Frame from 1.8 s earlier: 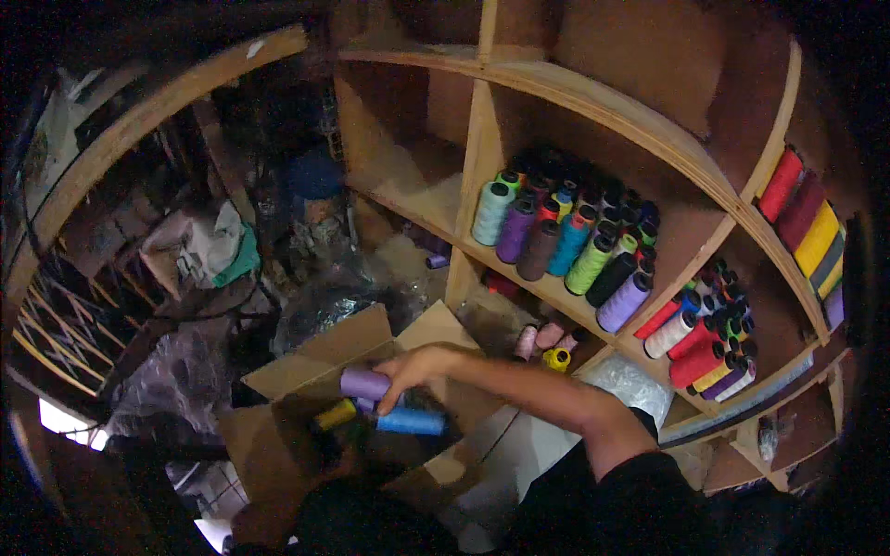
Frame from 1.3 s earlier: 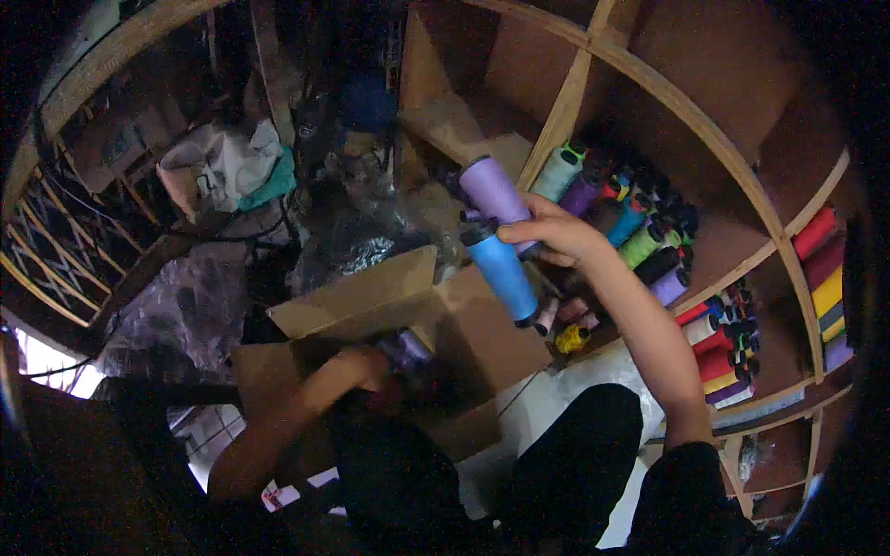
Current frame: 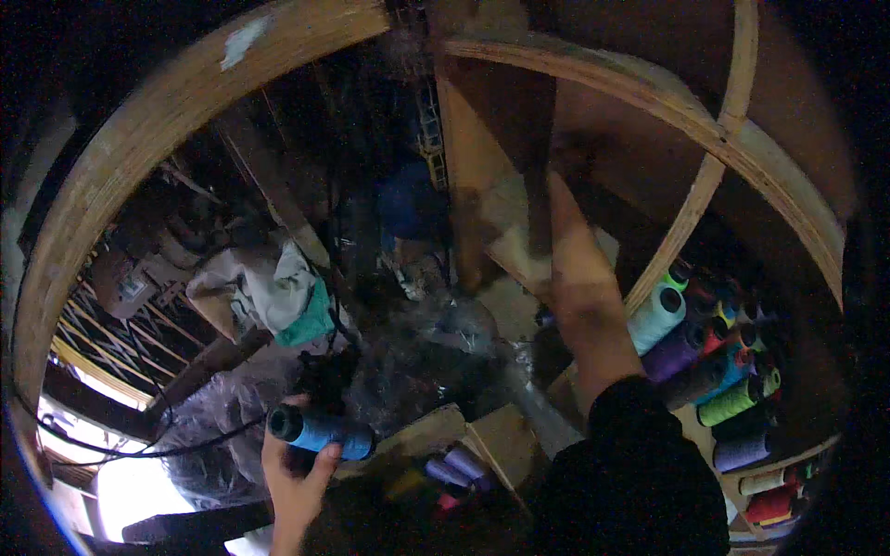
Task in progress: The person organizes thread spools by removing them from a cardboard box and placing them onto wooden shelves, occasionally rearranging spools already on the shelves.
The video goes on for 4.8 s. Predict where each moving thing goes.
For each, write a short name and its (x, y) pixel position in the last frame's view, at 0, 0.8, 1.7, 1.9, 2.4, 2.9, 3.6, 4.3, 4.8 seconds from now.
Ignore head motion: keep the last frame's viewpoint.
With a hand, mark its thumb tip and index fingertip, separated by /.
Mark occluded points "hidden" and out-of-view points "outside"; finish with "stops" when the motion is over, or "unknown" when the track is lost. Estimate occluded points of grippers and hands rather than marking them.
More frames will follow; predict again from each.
blue thread spool: (325, 432) (340, 425) (337, 422) (339, 416) (324, 421) (321, 318) (572, 146) (563, 151) (563, 151)
left hand: (338, 447)/(303, 405) (352, 442)/(318, 402) (353, 437)/(310, 389) (357, 436)/(321, 388) (351, 434)/(311, 383) (357, 336)/(333, 322) (415, 508)/(412, 484) (393, 521)/(383, 495) (427, 545)/(422, 513)
right hand: (553, 131)/(558, 141) (541, 128)/(549, 135) (540, 134)/(549, 139) (546, 138)/(555, 143) (546, 157)/(557, 162) (363, 346)/(351, 283) (557, 151)/(572, 155) (524, 137)/(547, 127) (452, 220)/(456, 188)

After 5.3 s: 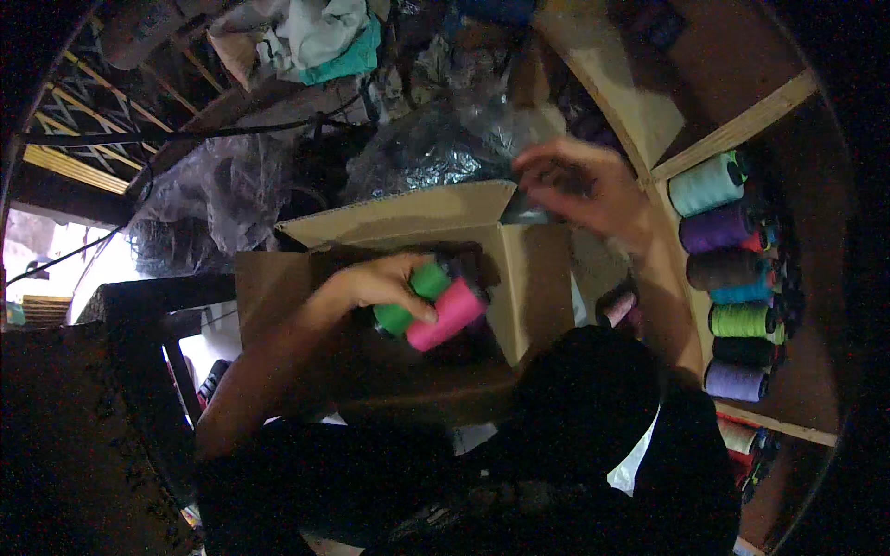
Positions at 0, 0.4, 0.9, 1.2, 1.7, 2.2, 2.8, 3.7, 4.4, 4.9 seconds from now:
pink thread spool: (445, 316) (526, 185) (681, 47) (684, 50) (672, 34) stops
green thread spool: (412, 296) (424, 210) (379, 181) (364, 169) (379, 139) outside (683, 64) (684, 54) stops
yellow thread spool: (393, 274) (393, 274) (393, 274) (393, 274) (393, 274) hidden hidden (499, 92) (698, 67) (708, 88)
left hand: (432, 324)/(453, 299) (437, 187)/(438, 164) (404, 161)/(379, 146) (384, 156)/(367, 138) (406, 114)/(376, 101) (452, 145)/(434, 88) (400, 300)/(407, 275) (460, 137)/(469, 68) (709, 68)/(707, 58) (690, 96)/(690, 95)
right hand: (537, 190)/(515, 166) (540, 201)/(527, 152) (659, 45)/(672, 60) (663, 53)/(673, 66) (629, 5)/(643, 6) outside (665, 50)/(679, 68) (526, 32)/(528, 15) (468, 177)/(461, 176) (522, 144)/(513, 149)

